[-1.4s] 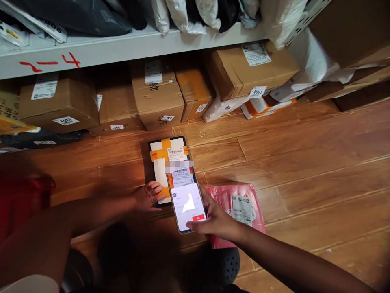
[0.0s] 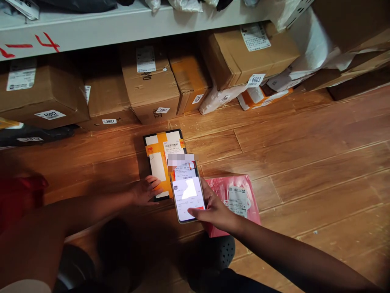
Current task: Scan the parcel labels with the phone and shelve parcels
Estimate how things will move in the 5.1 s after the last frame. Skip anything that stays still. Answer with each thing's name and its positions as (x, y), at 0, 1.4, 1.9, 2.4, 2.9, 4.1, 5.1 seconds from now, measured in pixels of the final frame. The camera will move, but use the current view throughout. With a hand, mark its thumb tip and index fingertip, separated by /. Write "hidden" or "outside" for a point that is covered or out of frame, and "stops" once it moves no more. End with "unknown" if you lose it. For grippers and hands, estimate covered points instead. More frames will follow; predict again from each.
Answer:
smartphone: (187, 189) (212, 186) (219, 188) (223, 190) (222, 190) (185, 177) (192, 181)
left hand: (158, 203)/(161, 191) (189, 208)/(191, 189) (211, 182)/(216, 177) (214, 184)/(222, 178) (212, 185)/(223, 179) (180, 183)/(176, 169) (181, 186)/(186, 174)
right hand: (188, 211)/(188, 183) (217, 198)/(214, 180) (221, 191)/(222, 184) (217, 198)/(224, 186) (215, 199)/(223, 185) (192, 179)/(184, 165) (193, 206)/(194, 170)

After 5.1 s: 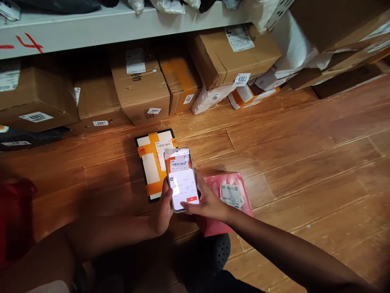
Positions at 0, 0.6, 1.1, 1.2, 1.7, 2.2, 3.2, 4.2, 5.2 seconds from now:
smartphone: (182, 180) (178, 183) (178, 184) (179, 184) (194, 185) (214, 192) (230, 183) (225, 182) (213, 186)
left hand: (170, 185)/(176, 173) (165, 189)/(168, 174) (167, 190)/(169, 174) (168, 190)/(171, 175) (180, 187)/(189, 176) (206, 202)/(212, 183) (195, 221)/(205, 218) (206, 209)/(211, 197) (201, 179)/(216, 176)
right hand: (182, 205)/(184, 169) (180, 208)/(179, 172) (180, 209)/(179, 174) (181, 210)/(180, 175) (194, 213)/(197, 178) (219, 209)/(215, 184) (239, 198)/(232, 171) (221, 194)/(228, 180) (215, 204)/(215, 181)

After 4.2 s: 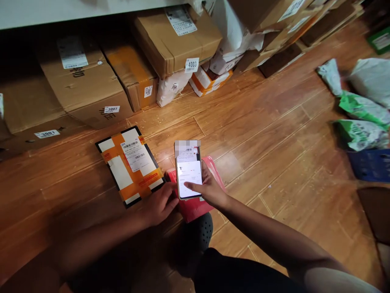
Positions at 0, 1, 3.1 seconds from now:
smartphone: (189, 171) (179, 177) (268, 159)
left hand: (179, 200)/(183, 187) (166, 173)/(182, 167) unknown
right hand: (186, 184)/(192, 168) (183, 194)/(182, 172) (288, 163)/(268, 152)

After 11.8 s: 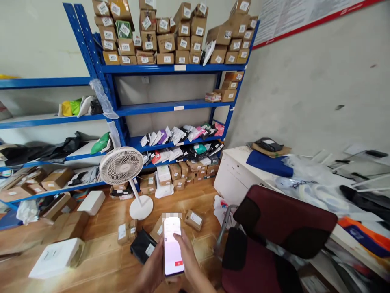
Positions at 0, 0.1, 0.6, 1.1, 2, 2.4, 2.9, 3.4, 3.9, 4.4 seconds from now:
smartphone: (173, 245) (173, 237) (161, 213) (159, 212) (158, 211) (158, 213) (159, 215) (159, 214) (161, 219) (194, 225)
left hand: (164, 238)/(173, 231) (163, 230)/(172, 223) (152, 208)/(159, 205) (153, 206)/(158, 202) (152, 208)/(156, 203) (153, 215)/(156, 204) (149, 227)/(157, 207) (151, 231)/(156, 205) (153, 229)/(160, 213) (177, 241)/(174, 241)
right hand: (173, 234)/(173, 229) (174, 224)/(173, 221) (163, 205)/(163, 206) (158, 208)/(160, 205) (162, 216)/(159, 208) (159, 217)/(159, 209) (162, 223)/(160, 212) (162, 220)/(161, 210) (161, 223)/(162, 215) (198, 223)/(194, 223)

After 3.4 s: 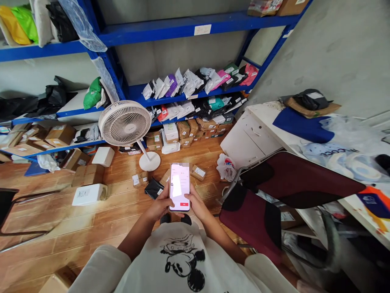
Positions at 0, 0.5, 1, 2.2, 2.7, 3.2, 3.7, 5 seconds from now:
smartphone: (180, 187) (179, 188) (205, 184) (197, 173) (206, 174) (211, 176) (220, 175) (254, 184)
left hand: (173, 207)/(174, 176) (172, 198)/(176, 180) (186, 192)/(182, 191) unknown
right hand: (184, 195)/(181, 182) (181, 194)/(180, 183) (209, 182)/(204, 181) (197, 172)/(198, 171) (212, 177)/(206, 170) (219, 185)/(213, 170) (226, 184)/(220, 171) (265, 183)/(252, 180)

